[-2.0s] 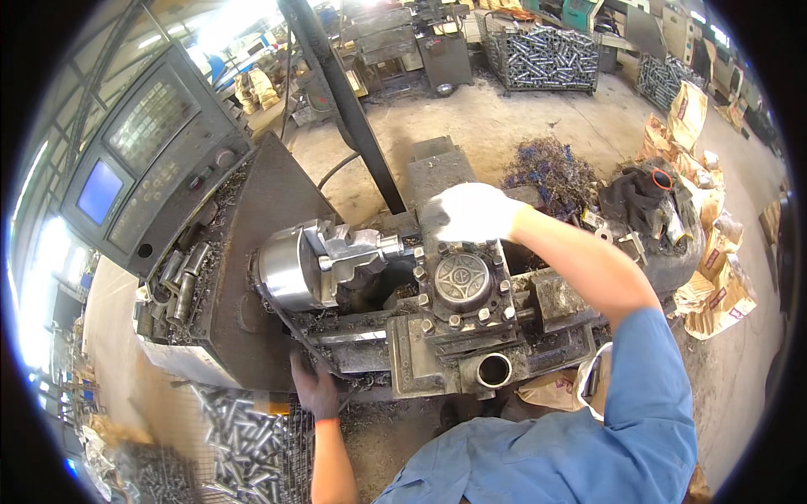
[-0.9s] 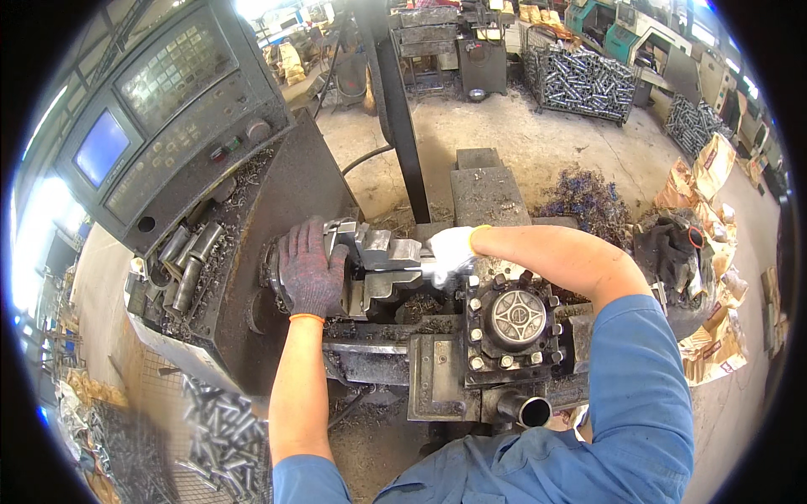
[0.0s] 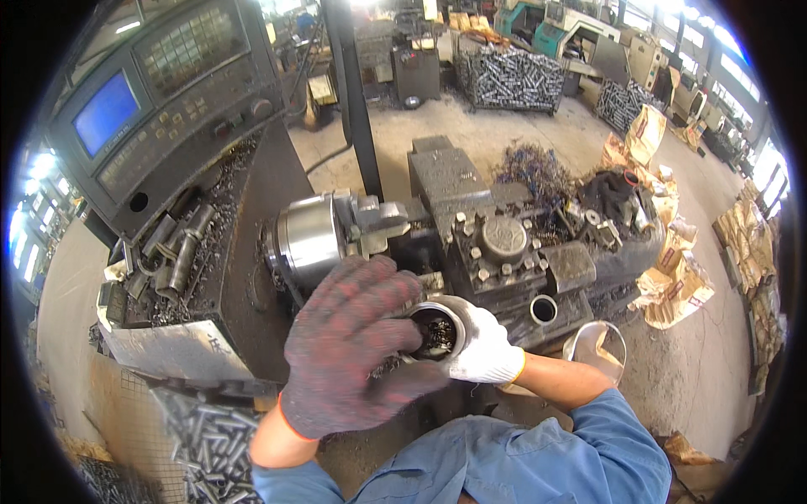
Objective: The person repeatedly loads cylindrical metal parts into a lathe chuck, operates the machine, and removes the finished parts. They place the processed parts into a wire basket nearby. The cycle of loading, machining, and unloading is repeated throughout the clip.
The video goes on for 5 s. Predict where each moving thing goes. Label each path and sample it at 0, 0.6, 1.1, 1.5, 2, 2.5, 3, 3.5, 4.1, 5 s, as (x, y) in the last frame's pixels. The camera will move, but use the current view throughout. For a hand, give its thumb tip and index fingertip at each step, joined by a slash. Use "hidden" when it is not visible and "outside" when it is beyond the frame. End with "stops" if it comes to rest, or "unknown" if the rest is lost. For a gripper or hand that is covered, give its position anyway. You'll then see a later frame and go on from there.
machined steel tube: (434, 333) (457, 351) (461, 373) (463, 354) (455, 356) (548, 387) hidden hidden hidden hidden
machined steel tube: (535, 315) (535, 315) (535, 315) (535, 315) (535, 315) (535, 315) (530, 324) (398, 372) (398, 214) (397, 224)
steel half sleeve: hidden hidden hidden hidden (439, 364) (404, 369) (434, 378) (393, 368) (411, 232) hidden
steel half sleeve: hidden (457, 366) (461, 373) (464, 378) (453, 364) (446, 328) (446, 328) (443, 320) (415, 209) hidden
left hand: (418, 352)/(404, 330) (399, 184)/(371, 175) (449, 362)/(451, 346) (406, 179)/(403, 162) (444, 344)/(439, 333) (377, 342)/(408, 343) (414, 354)/(434, 354) (389, 337)/(408, 340) (362, 309)/(349, 277) (269, 423)/(280, 420)
right hand: (424, 366)/(427, 302) (441, 392)/(455, 351) (447, 403)/(446, 352) (450, 399)/(455, 349) (457, 371)/(446, 381) (558, 414)/(562, 406) (532, 339)/(533, 319) (446, 352)/(458, 324) (438, 247)/(423, 197) (421, 236)/(406, 214)

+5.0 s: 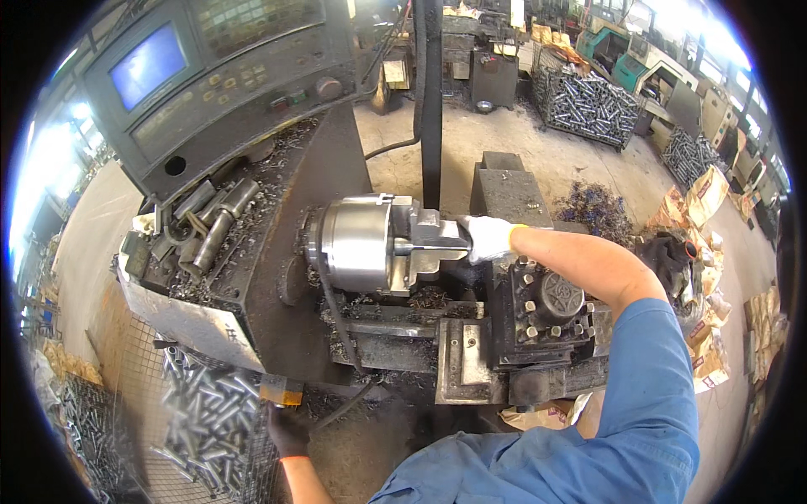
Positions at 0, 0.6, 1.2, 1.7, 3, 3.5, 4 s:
machined steel tube: (451, 243) (470, 249) (470, 249) hidden hidden hidden hidden
left hand: (269, 404)/(281, 403) (291, 276)/(254, 246) (391, 383)/(384, 370) outside unknown
right hand: (473, 261)/(462, 232) (538, 375)/(536, 347) (472, 421)/(460, 404) outside unknown

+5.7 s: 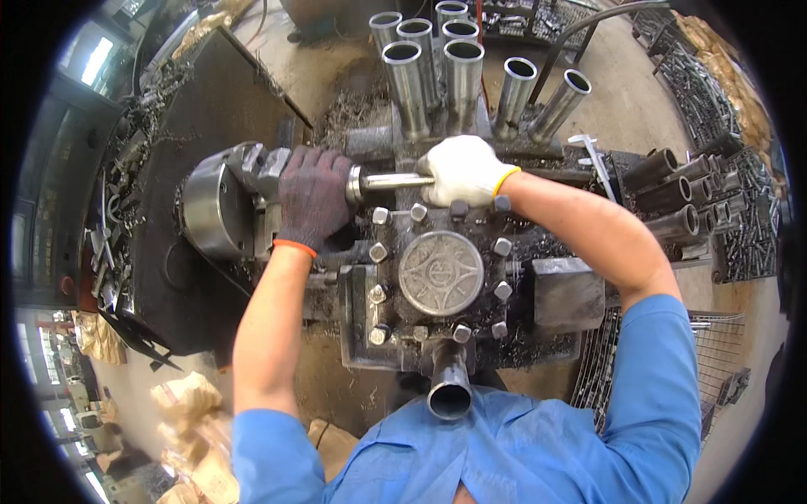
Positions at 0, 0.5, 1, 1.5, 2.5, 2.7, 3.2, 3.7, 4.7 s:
machined steel tube: (353, 185) (353, 185) (353, 185) (346, 178) (346, 175) (347, 182) (399, 143) (335, 380) (443, 383)
machined steel tube: (449, 382) (449, 382) (449, 382) (449, 382) (206, 269) (218, 199) (389, 292) (374, 307) (328, 295)
steel half sleeve: hidden hidden hidden hidden hidden hidden (416, 125) (367, 371) (367, 335)
steel plug gauge: (401, 181) (602, 214) hidden hidden hidden hidden hidden (638, 235) (638, 235)
left hand: (347, 190)/(344, 164) (347, 190)/(346, 160) (243, 205)/(211, 173) (252, 207)/(218, 177) (287, 273)/(261, 247) (263, 213)/(242, 195) (403, 309)/(376, 274) (350, 359)/(357, 332) (308, 280)/(305, 250)
right hand: (432, 193)/(431, 178) (617, 210)/(620, 203) (483, 189)/(475, 181) (361, 206)/(366, 192) (362, 203)/(369, 183) (381, 198)/(387, 172) (459, 159)/(446, 113) (355, 399)/(375, 381) (399, 392)/(403, 369)

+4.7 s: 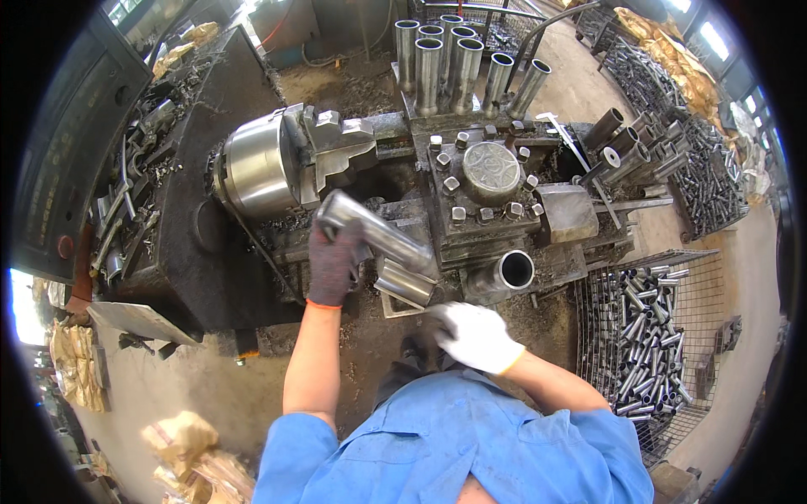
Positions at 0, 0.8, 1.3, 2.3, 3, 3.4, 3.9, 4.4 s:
machined steel tube: (376, 233) (344, 161) (393, 145) (394, 144) (380, 141) stops
steel half sleeve: (406, 282) (367, 153) (395, 139) hidden hidden hidden hidden hidden
left hand: (356, 220)/(346, 201) (282, 234)/(286, 172) (312, 333)/(311, 324) (294, 328)/(296, 324) (242, 365)/(255, 366) (221, 373)/(224, 368) (106, 198)/(77, 189) (387, 377)/(372, 362)
right hand: (446, 333)/(444, 309) (398, 212)/(386, 140) (425, 159)/(410, 134) (409, 166)/(412, 144) (389, 164)/(397, 150) (455, 116)/(451, 88) (595, 266)/(595, 253) (525, 285)/(525, 256)

